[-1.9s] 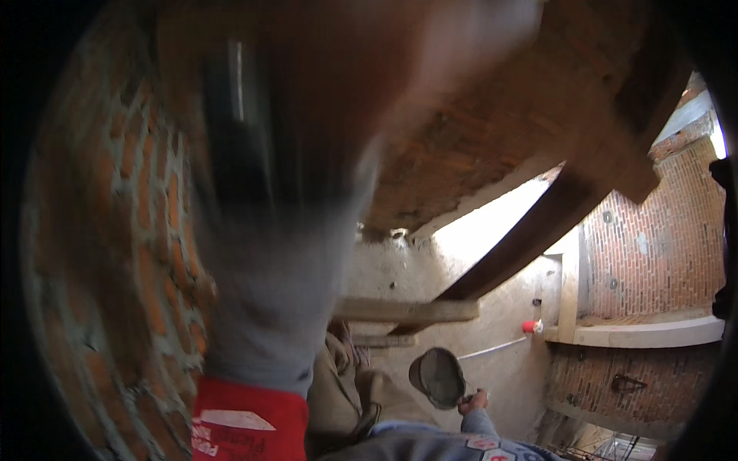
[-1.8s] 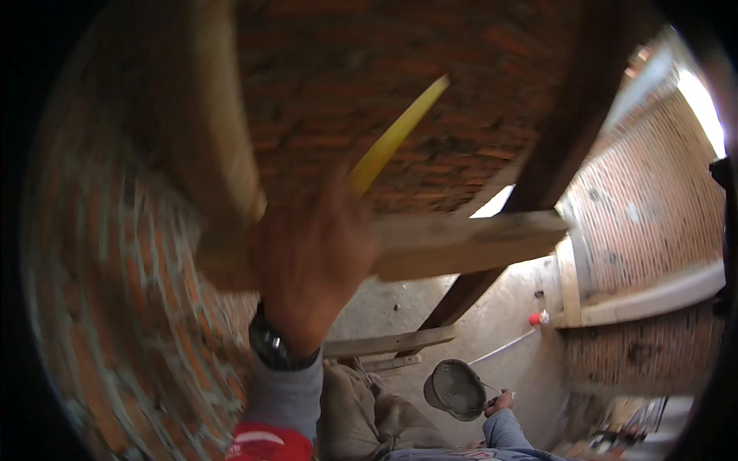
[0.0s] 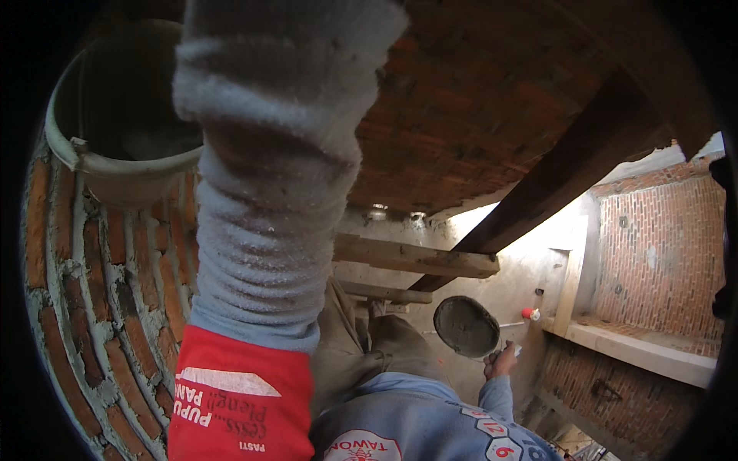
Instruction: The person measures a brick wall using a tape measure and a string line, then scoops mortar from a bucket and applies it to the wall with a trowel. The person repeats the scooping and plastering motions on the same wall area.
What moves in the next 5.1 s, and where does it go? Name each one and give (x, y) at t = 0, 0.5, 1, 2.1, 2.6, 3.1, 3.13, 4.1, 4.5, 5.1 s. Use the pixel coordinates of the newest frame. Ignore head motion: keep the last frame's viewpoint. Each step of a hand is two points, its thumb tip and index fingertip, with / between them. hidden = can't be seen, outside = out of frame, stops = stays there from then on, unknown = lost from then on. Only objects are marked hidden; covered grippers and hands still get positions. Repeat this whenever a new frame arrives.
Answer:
black mortar bucket: (466, 326) (463, 341) (615, 305) (668, 218) (672, 213) (693, 139) stops
small white tile piece: (515, 349) (531, 357) (714, 299) hidden hidden hidden hidden (122, 61) stops
right hand: (510, 341)/(503, 341) (522, 345)/(516, 351) (704, 287)/(695, 306) unknown

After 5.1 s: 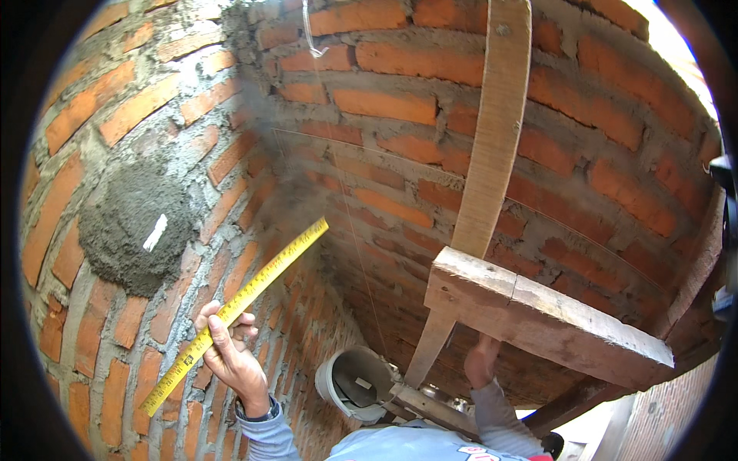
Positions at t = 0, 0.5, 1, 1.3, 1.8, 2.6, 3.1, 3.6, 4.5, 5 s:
yellow tape measure strip: (234, 309) (251, 252) (256, 222) (255, 220) (256, 215) (258, 229) (248, 219) (246, 123) (246, 130) (247, 160)
left hand: (207, 320)/(214, 303) (241, 250)/(242, 239) (235, 226)/(235, 218) (237, 222)/(236, 214) (239, 217)/(238, 208) (233, 236)/(235, 224) (236, 198)/(254, 183) (256, 131)/(252, 137) (263, 124)/(262, 133) (252, 148)/(246, 149)
right hand: (477, 329)/(474, 327) (435, 303)/(424, 306) (375, 209)/(371, 187) (357, 190)/(354, 160) (349, 182)/(345, 148) (352, 178)/(344, 171) (369, 242)/(364, 227) (429, 172)/(427, 158) (427, 173)/(419, 152) (401, 190)/(400, 168)

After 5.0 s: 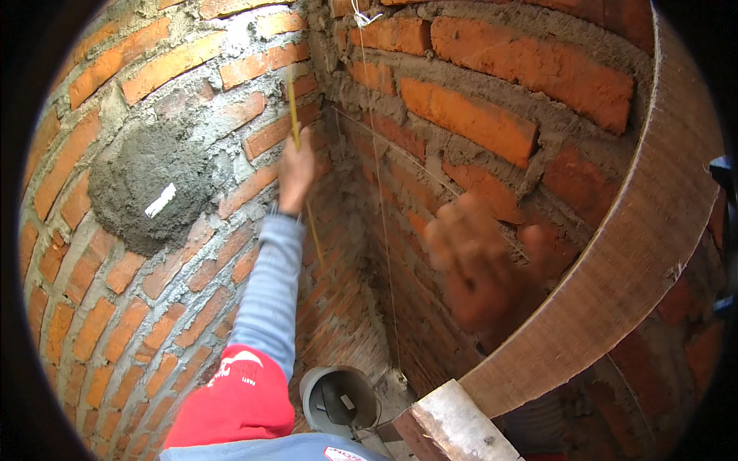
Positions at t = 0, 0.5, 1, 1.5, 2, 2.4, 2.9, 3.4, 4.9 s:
yellow tape measure strip: (296, 138) (236, 246) (269, 232) (261, 220) (264, 216) (267, 216) (269, 215) (229, 215) (311, 216)
left hand: (301, 127)/(301, 125) (176, 236)/(180, 203) (195, 256)/(202, 226) (206, 238)/(204, 217) (213, 233)/(207, 215) (215, 231)/(213, 215) (215, 233)/(212, 215) (174, 275)/(197, 187) (330, 112)/(329, 111)
right hand: (445, 247)/(452, 219) (391, 238)/(394, 231) (396, 192)/(395, 184) (395, 193)/(400, 165) (394, 194)/(402, 162) (393, 194)/(402, 161) (392, 196)/(402, 164) (414, 189)/(402, 198) (460, 196)/(454, 188)

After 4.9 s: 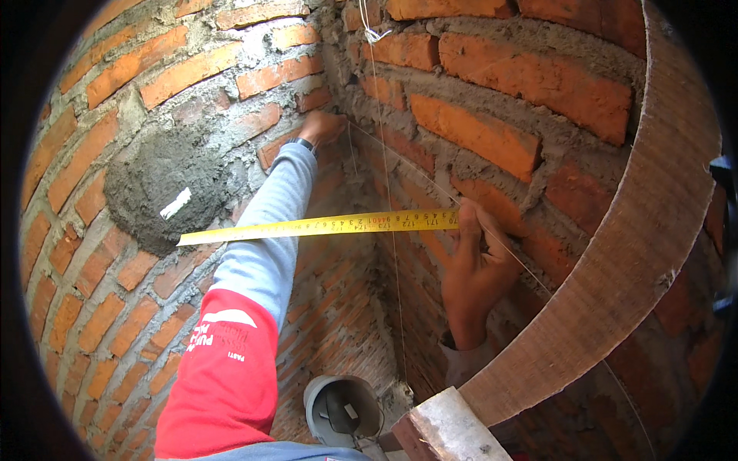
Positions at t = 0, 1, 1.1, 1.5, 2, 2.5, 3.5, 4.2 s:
yellow tape measure strip: (323, 226) (295, 277) (294, 270) (274, 238) (283, 227) (286, 223) stops
left hand: (343, 124)/(342, 124) (364, 276)/(354, 231) (353, 281)/(342, 233) (239, 247)/(252, 229) (247, 237)/(257, 219) stops
right hand: (467, 209)/(462, 202) (428, 214)/(423, 215) (424, 210)/(418, 215) (420, 181)/(413, 181) (420, 192)/(418, 172) stops

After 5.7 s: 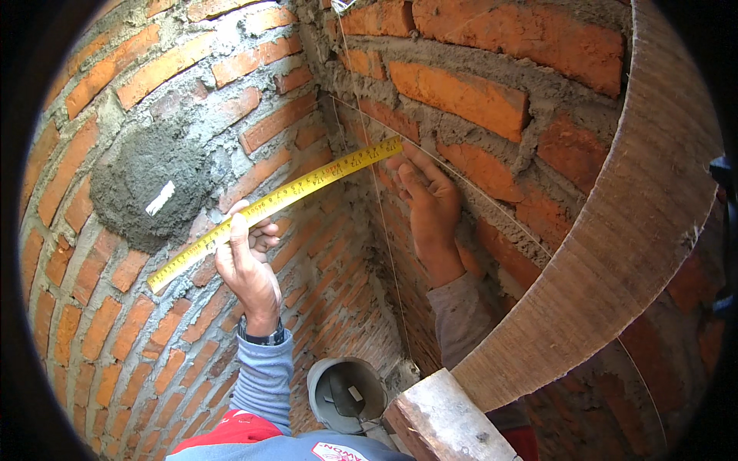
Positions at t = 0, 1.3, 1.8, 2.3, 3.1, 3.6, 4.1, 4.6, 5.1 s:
yellow tape measure strip: (268, 205) (267, 207) (193, 298) (515, 452) hidden hidden hidden hidden hidden
left hand: (230, 219)/(243, 202) (228, 223)/(242, 206) (158, 286)/(173, 270) outside/(424, 451) unknown
right hand: (403, 165)/(402, 145) (400, 169)/(401, 148) (463, 304)/(462, 291) outside unknown

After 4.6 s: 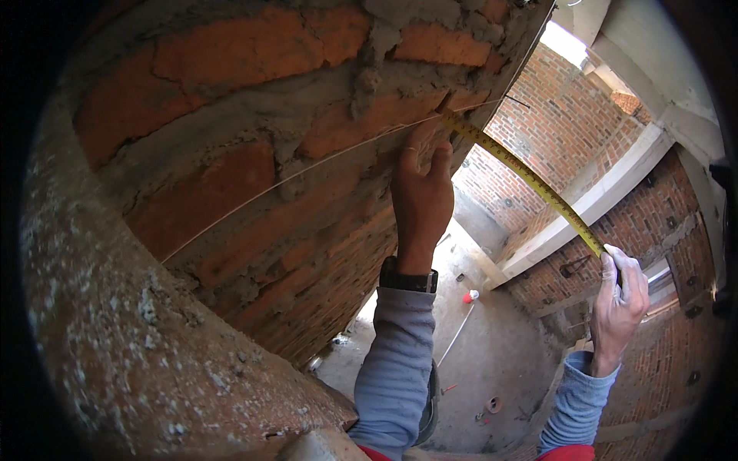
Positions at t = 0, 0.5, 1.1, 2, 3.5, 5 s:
yellow tape measure strip: (539, 187) (538, 188) (540, 193) (577, 157) (540, 106) (554, 213)
left hand: (444, 146)/(436, 120) (449, 147)/(438, 119) (449, 151)/(437, 120) (409, 129)/(398, 127) (407, 131)/(399, 130) (424, 150)/(421, 136)
right hand: (610, 259)/(611, 248) (603, 260)/(605, 251) (599, 262)/(602, 254) (566, 170)/(559, 175) (506, 96)/(508, 102) (602, 280)/(604, 277)

